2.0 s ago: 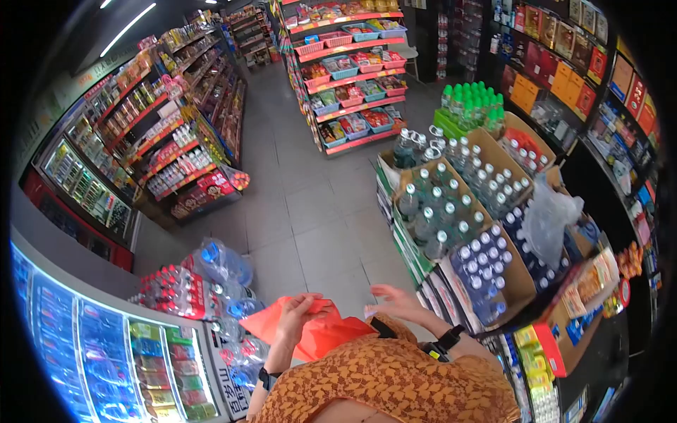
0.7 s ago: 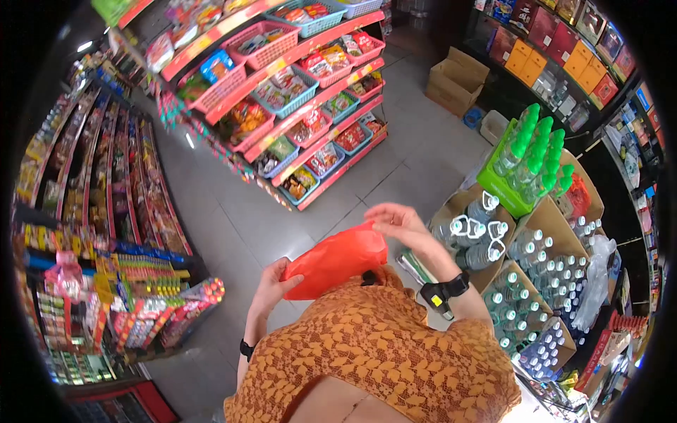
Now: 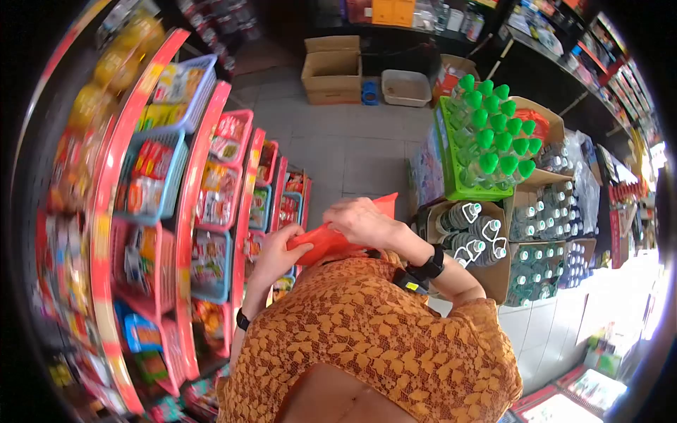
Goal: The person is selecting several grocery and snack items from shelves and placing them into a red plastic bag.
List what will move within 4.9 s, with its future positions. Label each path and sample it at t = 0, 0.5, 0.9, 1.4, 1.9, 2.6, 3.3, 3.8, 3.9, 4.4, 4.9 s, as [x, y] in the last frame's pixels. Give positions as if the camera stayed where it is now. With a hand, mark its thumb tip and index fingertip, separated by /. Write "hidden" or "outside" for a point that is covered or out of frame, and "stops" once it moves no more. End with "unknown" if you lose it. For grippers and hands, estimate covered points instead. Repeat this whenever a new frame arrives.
red plastic bag: [333, 239] [350, 97] [389, 37] [447, 18] [509, 49] [575, 86] [612, 118] [622, 131] [626, 136] [639, 160] [644, 180]
left hand: [310, 244]/[301, 239] [335, 69]/[334, 68] [394, 20]/[394, 18] [453, 13]/[455, 14] [496, 41]/[498, 43] [566, 73]/[565, 74] [607, 104]/[606, 105] [618, 119]/[615, 120] [621, 124]/[619, 124] [639, 149]/[637, 150] [647, 173]/[645, 174]
right hand: [336, 230]/[332, 223] [380, 82]/[379, 81] [413, 33]/[414, 35] [464, 17]/[466, 20] [529, 40]/[530, 41] [591, 84]/[593, 88] [624, 128]/[624, 129] [634, 143]/[633, 144] [636, 148]/[636, 149] [646, 174]/[646, 175] [651, 194]/[651, 195]

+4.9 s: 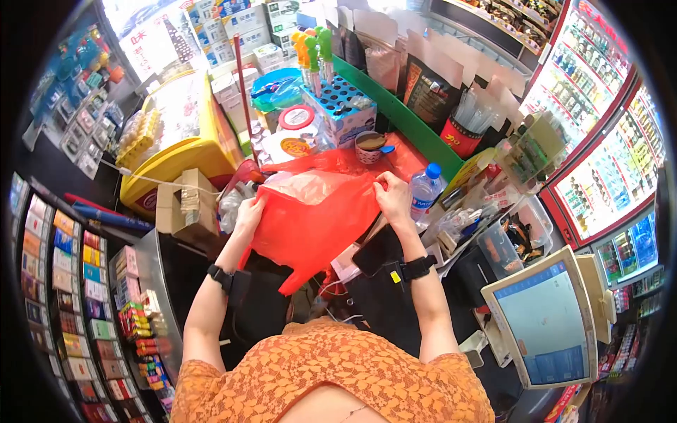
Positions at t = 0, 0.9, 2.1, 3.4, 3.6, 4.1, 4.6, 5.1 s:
red plastic bag: [313, 224] [325, 200] [347, 202] [329, 188] stops
patterned cup with blue spoon: [369, 147] [366, 143] [354, 133] [365, 150] stops
clear water bottle with blue label: [423, 195] [423, 195] [423, 195] [413, 197] [415, 197] [329, 224] [244, 272] [232, 288]
blue bottle cap: [433, 170] [433, 170] [433, 170] [430, 171] [429, 173] [317, 201] [220, 242] [137, 280]
left hand: [265, 194]/[271, 204] [309, 163]/[298, 178] [330, 154]/[323, 161] [306, 194]/[308, 190] [307, 214]/[309, 209] [355, 252]/[312, 207] [238, 305]/[245, 261] [195, 328]/[219, 288]
right hand: [375, 183]/[380, 181] [357, 149]/[372, 128] [352, 140]/[364, 114] [422, 163]/[435, 165] [420, 166]/[433, 169] [294, 193]/[315, 191] [201, 262]/[201, 248] [152, 300]/[113, 286]

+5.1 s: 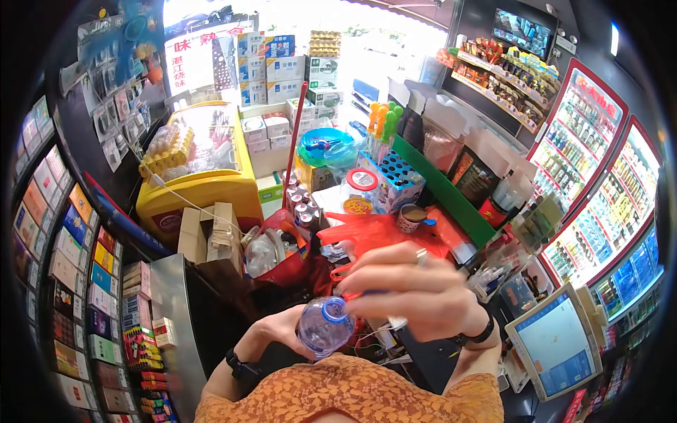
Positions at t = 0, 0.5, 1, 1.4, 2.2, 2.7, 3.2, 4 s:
clear water bottle with blue label: [324, 326] [345, 339] [361, 345] [380, 331] [429, 327] [443, 335] [443, 349] [436, 367]
blue bottle cap: [352, 298] [401, 272] [402, 282] hidden hidden hidden hidden hidden
left hand: [315, 362]/[344, 321] [324, 363]/[355, 295] [347, 352]/[375, 284] [369, 329]/[406, 253] [407, 326]/[490, 204] [420, 337]/[523, 214] [418, 345]/[530, 227] [407, 367]/[546, 250]
right hand: [386, 314]/[355, 300] [402, 279]/[393, 264] [403, 289]/[396, 276] [397, 297]/[392, 284] [382, 304]/[376, 293] stops

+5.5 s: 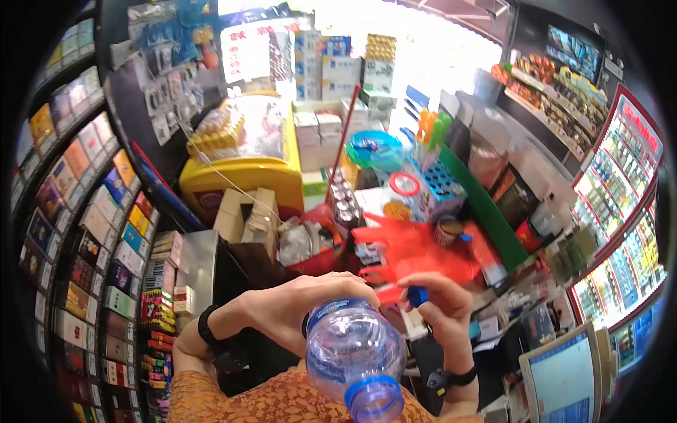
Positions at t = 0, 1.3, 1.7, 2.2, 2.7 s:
clear water bottle with blue label: [352, 350] [317, 326] [317, 328] [317, 323] [334, 323]
blue bottle cap: [417, 296] [328, 312] [329, 312] [331, 310] [351, 310]
left hand: [333, 361]/[375, 304] [314, 349]/[325, 318] [311, 350]/[323, 321] [318, 344]/[315, 317] [332, 347]/[335, 313]
right hand: [418, 307]/[409, 283] [325, 326]/[334, 306] [334, 319]/[336, 308] [331, 315]/[334, 305] [338, 311]/[352, 301]

